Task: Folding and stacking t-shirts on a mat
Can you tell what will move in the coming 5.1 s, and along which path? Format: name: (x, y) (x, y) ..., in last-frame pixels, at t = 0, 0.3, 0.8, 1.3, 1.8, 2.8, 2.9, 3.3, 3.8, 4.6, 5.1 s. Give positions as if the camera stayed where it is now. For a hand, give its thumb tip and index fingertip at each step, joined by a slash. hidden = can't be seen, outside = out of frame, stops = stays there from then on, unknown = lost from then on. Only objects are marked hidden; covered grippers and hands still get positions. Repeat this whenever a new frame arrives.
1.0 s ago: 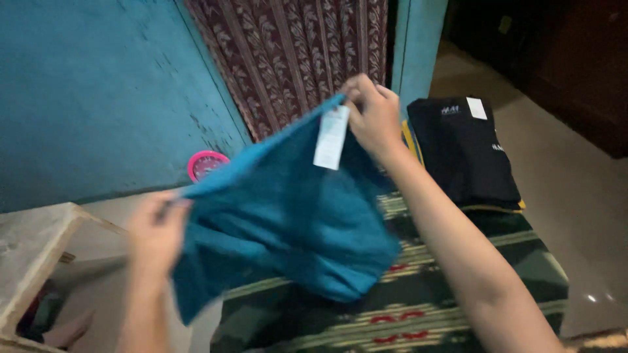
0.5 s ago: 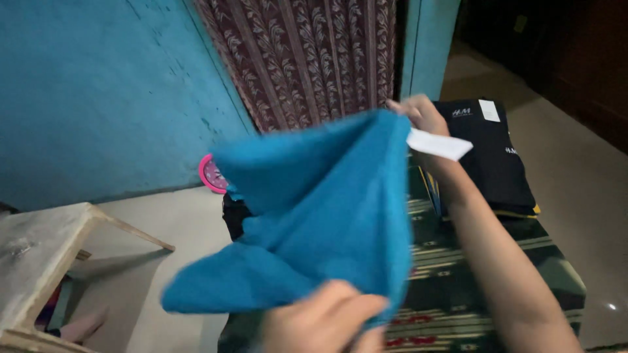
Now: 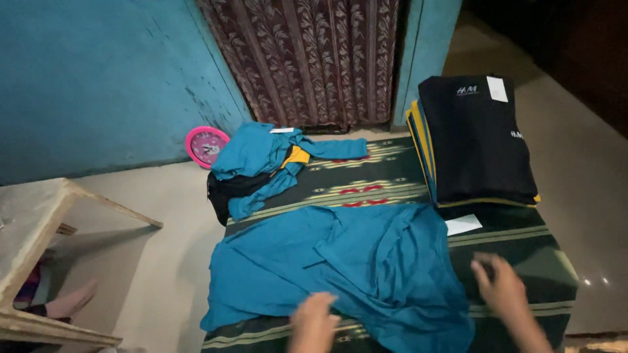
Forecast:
teal t-shirt with tag: (339, 267) (341, 268) (366, 286) (356, 300) (360, 284) (375, 274) (374, 277) (378, 267) (372, 259) stops
left hand: (336, 320)/(336, 299) (281, 284)/(287, 267) (282, 323)/(284, 330) (276, 304)/(273, 289) (235, 264)/(230, 258) unknown
right hand: (475, 268)/(478, 264) (447, 311)/(467, 314) (548, 299)/(554, 305) (487, 308)/(471, 283) (432, 240)/(430, 235) (506, 277)/(521, 298) (499, 284)/(516, 300) (505, 300)/(520, 302) (524, 322)/(524, 320) (529, 327)/(531, 329) (536, 327)/(541, 323)

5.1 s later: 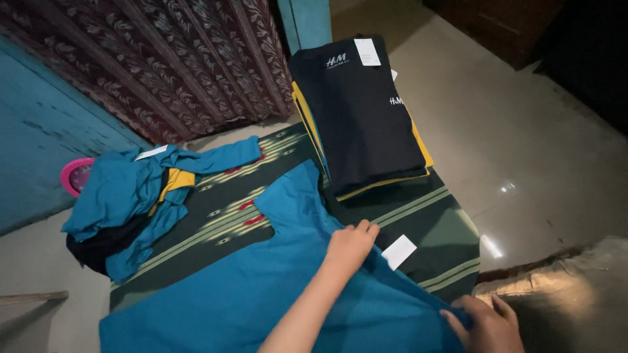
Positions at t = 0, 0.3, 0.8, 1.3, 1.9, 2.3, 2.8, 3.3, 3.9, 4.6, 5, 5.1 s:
teal t-shirt with tag: (275, 299) (275, 301) (309, 299) (291, 311) (278, 313) (271, 312) (272, 314) (275, 315) (286, 305) (295, 305) (284, 306) (282, 306)
left hand: (365, 236)/(368, 229) (363, 245)/(367, 241) (410, 228)/(412, 220) (248, 303)/(235, 284) (163, 322)/(146, 312) (162, 320)/(146, 312) (261, 294)/(246, 272) (168, 313)/(150, 298) (159, 350)/outside outside (177, 339)/(147, 344) (234, 316)/(216, 305)
right hand: (446, 319)/(452, 310) (447, 320)/(452, 312) (469, 322)/(477, 311) (386, 284)/(383, 263) (289, 210)/(293, 209) (295, 196)/(302, 187) (263, 291)/(254, 265) (283, 279)/(277, 251) (390, 262)/(404, 244) (401, 245)/(414, 241) (401, 255)/(410, 253) (404, 253)/(409, 245)

